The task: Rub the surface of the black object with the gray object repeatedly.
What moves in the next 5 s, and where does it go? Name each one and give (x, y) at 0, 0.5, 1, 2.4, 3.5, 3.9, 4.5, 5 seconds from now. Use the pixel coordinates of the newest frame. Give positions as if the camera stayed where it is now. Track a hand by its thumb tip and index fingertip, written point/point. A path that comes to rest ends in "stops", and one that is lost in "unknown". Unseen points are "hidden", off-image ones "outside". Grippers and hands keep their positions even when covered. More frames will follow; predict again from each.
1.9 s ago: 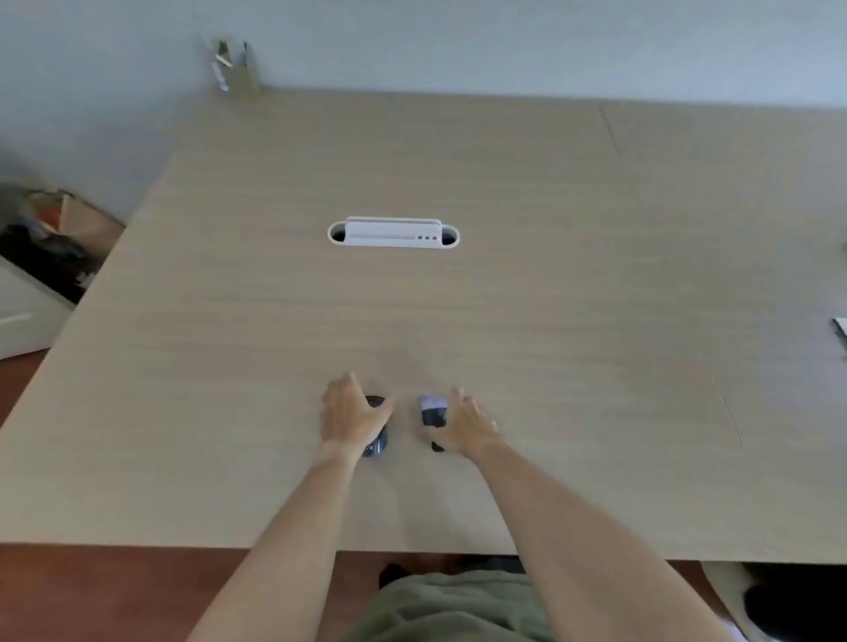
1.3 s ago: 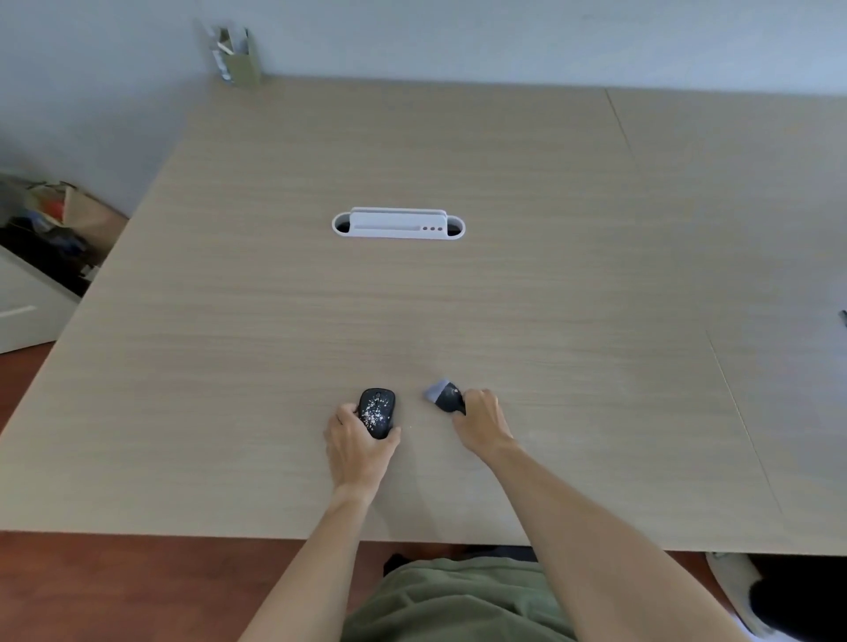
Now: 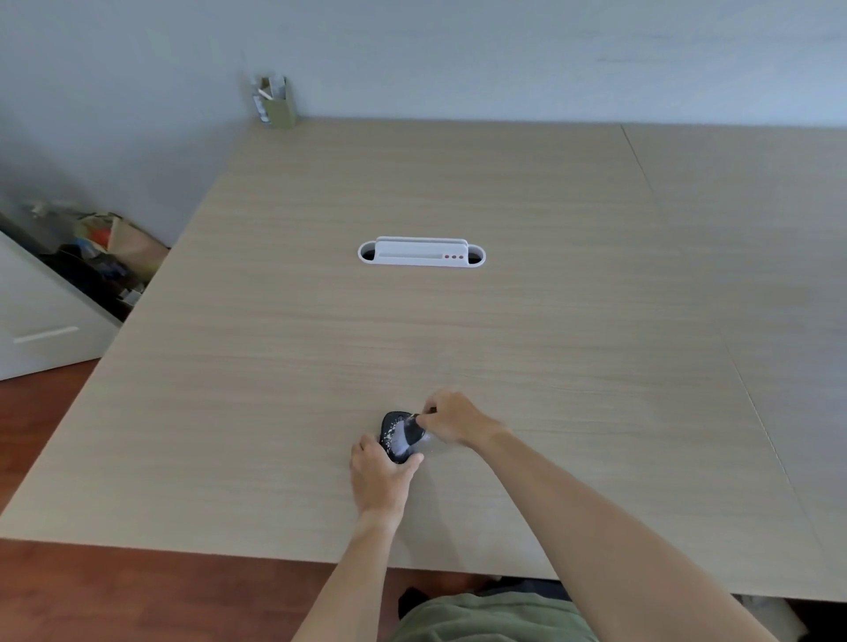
small gray-bristled brush with black handle: (412, 432) (434, 416) (427, 406) (409, 433) (429, 424) (436, 420) (418, 435) (433, 417)
left hand: (422, 454)/(384, 448) (422, 456)/(386, 447) (423, 459)/(387, 448) (425, 461)/(393, 449) (412, 468)/(393, 448) (406, 471)/(396, 446) (404, 475)/(387, 448) (400, 476)/(390, 444)
right hand: (432, 422)/(439, 431) (448, 407)/(447, 415) (443, 399)/(442, 408) (434, 424)/(432, 435) (446, 418)/(434, 419) (452, 409)/(442, 412) (433, 426)/(426, 428) (446, 411)/(442, 413)

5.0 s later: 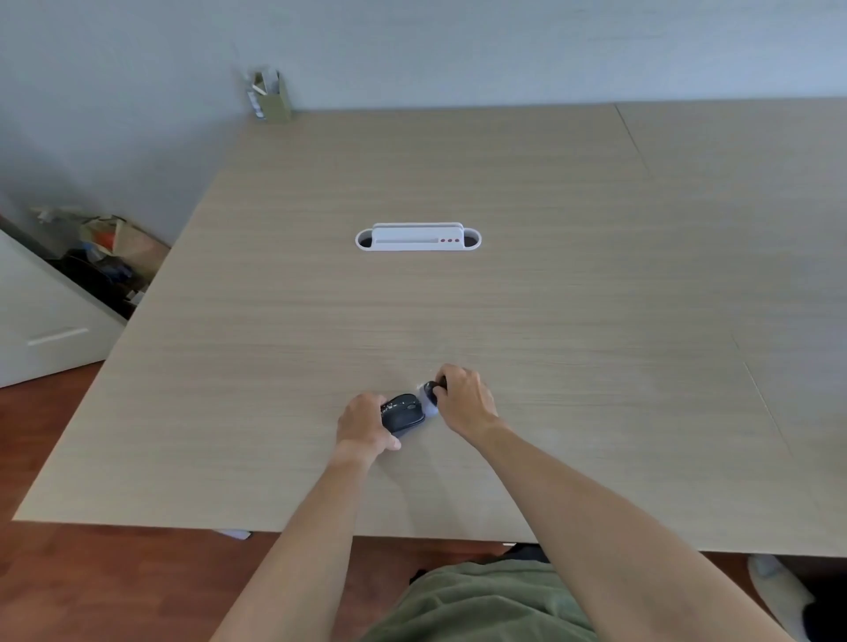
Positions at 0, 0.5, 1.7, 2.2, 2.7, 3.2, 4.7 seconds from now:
small gray-bristled brush with black handle: (431, 393) (426, 395) (422, 406) (408, 416) (426, 399) (422, 395) (410, 397)
left hand: (402, 451)/(390, 421) (395, 448)/(391, 414) (379, 437)/(397, 398) (375, 435)/(397, 396) (371, 433)/(397, 400) (368, 429)/(397, 410) (421, 435)/(383, 403)
right hand: (444, 387)/(440, 389) (447, 392)/(437, 398) (441, 399)/(434, 405) (427, 410)/(422, 418) (439, 394)/(435, 400) (439, 392)/(433, 399) (430, 393)/(423, 402)

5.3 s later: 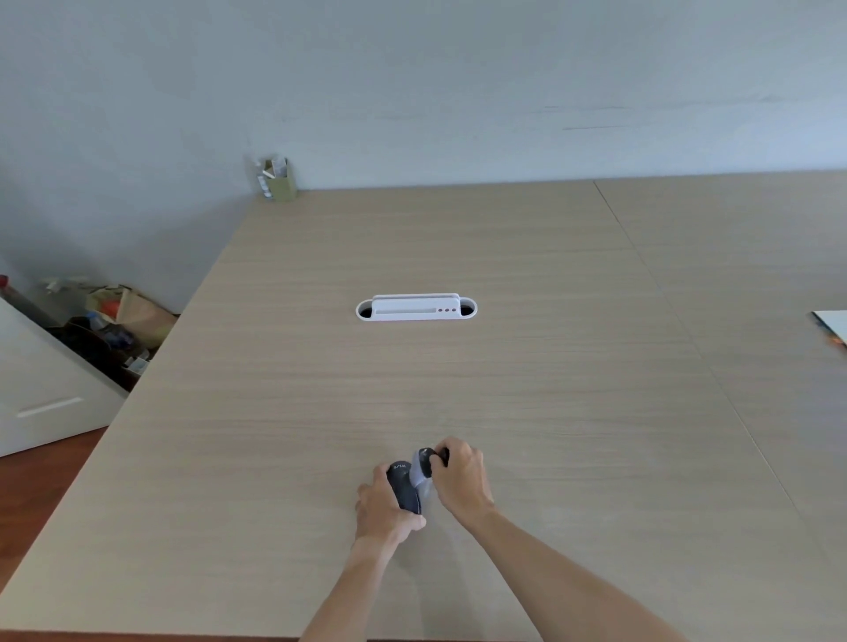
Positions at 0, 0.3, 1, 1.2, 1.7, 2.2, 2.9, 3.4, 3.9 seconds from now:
small gray-bristled brush with black handle: (426, 462) (423, 465) (420, 476) (427, 462) (426, 464) (423, 475) (436, 474) (428, 480) (430, 471)
left hand: (424, 526)/(396, 469) (426, 526)/(399, 470) (424, 528)/(403, 471) (425, 528)/(404, 471) (424, 531)/(407, 472) (425, 532)/(407, 474) (423, 531)/(412, 467) stops
right hand: (443, 461)/(438, 471) (438, 464)/(437, 475) (437, 471)/(430, 478) (446, 461)/(440, 469) (446, 465)/(438, 469) (442, 473)/(434, 479) (454, 471)/(446, 475) stops

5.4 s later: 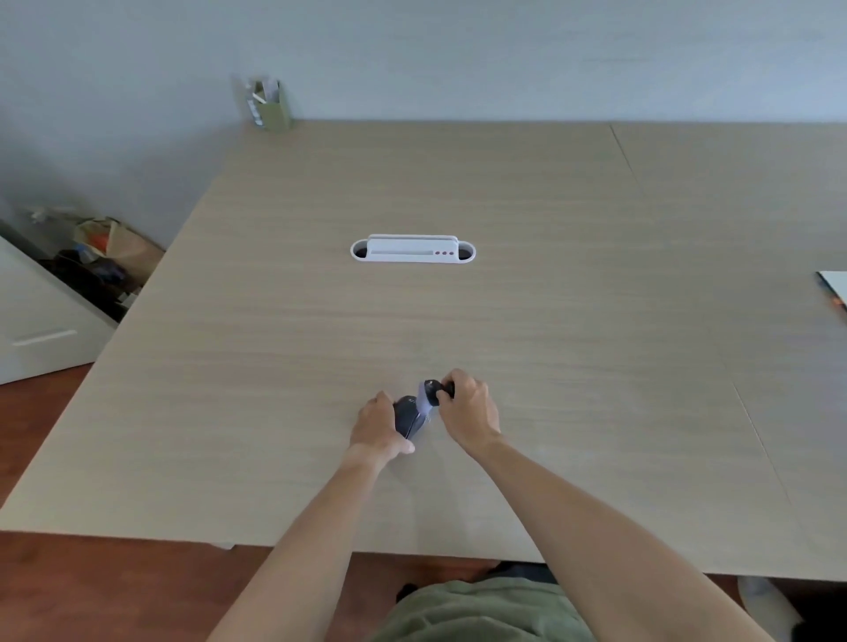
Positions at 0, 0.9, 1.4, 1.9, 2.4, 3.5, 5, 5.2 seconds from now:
small gray-bristled brush with black handle: (433, 392) (436, 394) (430, 398) (421, 421) (423, 416) (411, 407) (430, 401) (423, 421)
left hand: (411, 452)/(391, 413) (410, 452)/(393, 410) (398, 448)/(394, 405) (396, 452)/(392, 408) (398, 453)/(392, 411) (387, 453)/(397, 411) (374, 432)/(402, 410) (374, 432)/(403, 410)
right hand: (449, 394)/(446, 398) (454, 397)/(446, 398) (451, 395)/(442, 398) (440, 413)/(430, 415) (438, 412)/(433, 413) (428, 400)/(426, 407) (449, 396)/(443, 401) (441, 415)/(435, 420)

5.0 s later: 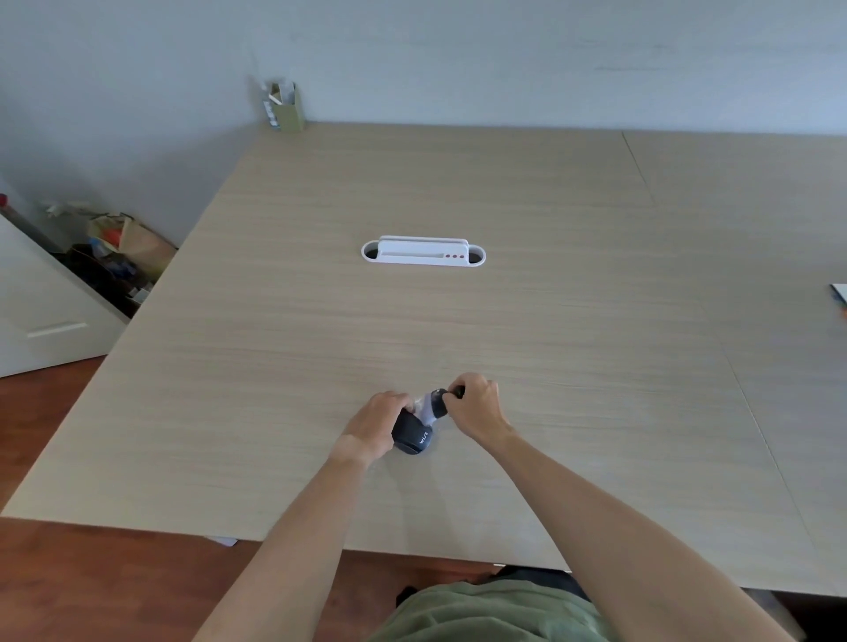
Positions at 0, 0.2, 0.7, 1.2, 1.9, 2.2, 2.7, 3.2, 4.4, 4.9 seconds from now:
small gray-bristled brush with black handle: (438, 402) (430, 423) (450, 417) (422, 418) (418, 422) (427, 402) (413, 415) (423, 397) (415, 405) (403, 407)
left hand: (381, 432)/(410, 411) (382, 432)/(411, 411) (431, 447)/(394, 403) (425, 457)/(383, 400) (430, 448)/(384, 419) (422, 451)/(380, 418) stops
right hand: (457, 398)/(451, 403) (449, 417)/(443, 422) (470, 413)/(464, 418) (441, 413)/(435, 417) (436, 414)/(429, 418) (445, 400)/(438, 404) (426, 406)/(423, 410) (437, 394)/(433, 401) (433, 396)/(427, 403) (426, 407)/(417, 412)

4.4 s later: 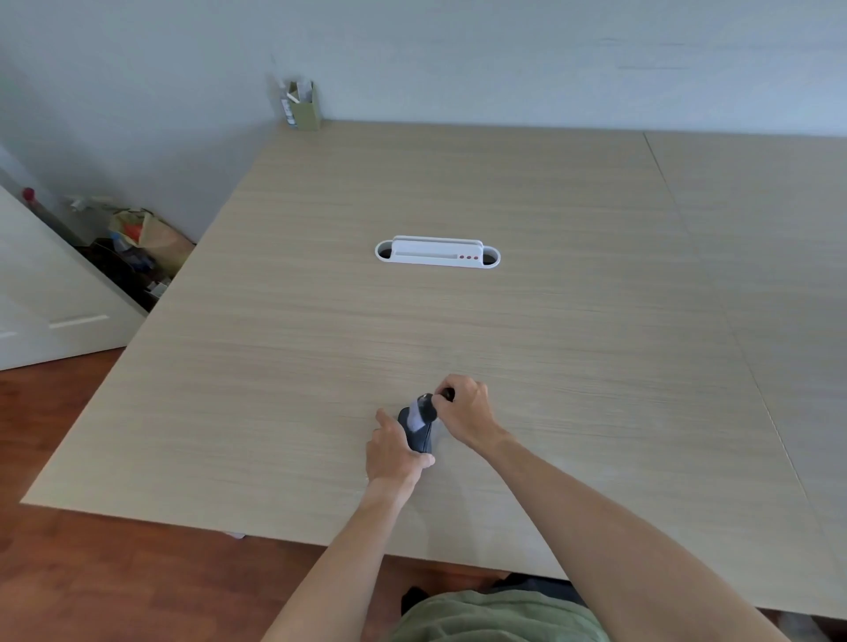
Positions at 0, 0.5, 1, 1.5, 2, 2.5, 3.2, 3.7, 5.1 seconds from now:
small gray-bristled brush with black handle: (426, 408) (414, 409) (441, 397) (420, 408) (446, 393) (426, 401) (445, 413) (440, 420) (435, 425)
left hand: (436, 461)/(395, 426) (434, 460)/(394, 424) (434, 461)/(392, 424) (437, 460)/(400, 434) (438, 460)/(404, 438) (430, 467)/(406, 438) (419, 465)/(410, 441) (418, 467)/(411, 440) (411, 466)/(402, 436)
right hand: (445, 399)/(438, 406) (437, 409)/(428, 415) (464, 393)/(456, 401) (439, 402)/(438, 412) (463, 393)/(459, 401) (444, 396)/(437, 400) (461, 403)/(454, 406) (456, 410)/(450, 414) (455, 420)/(449, 423)

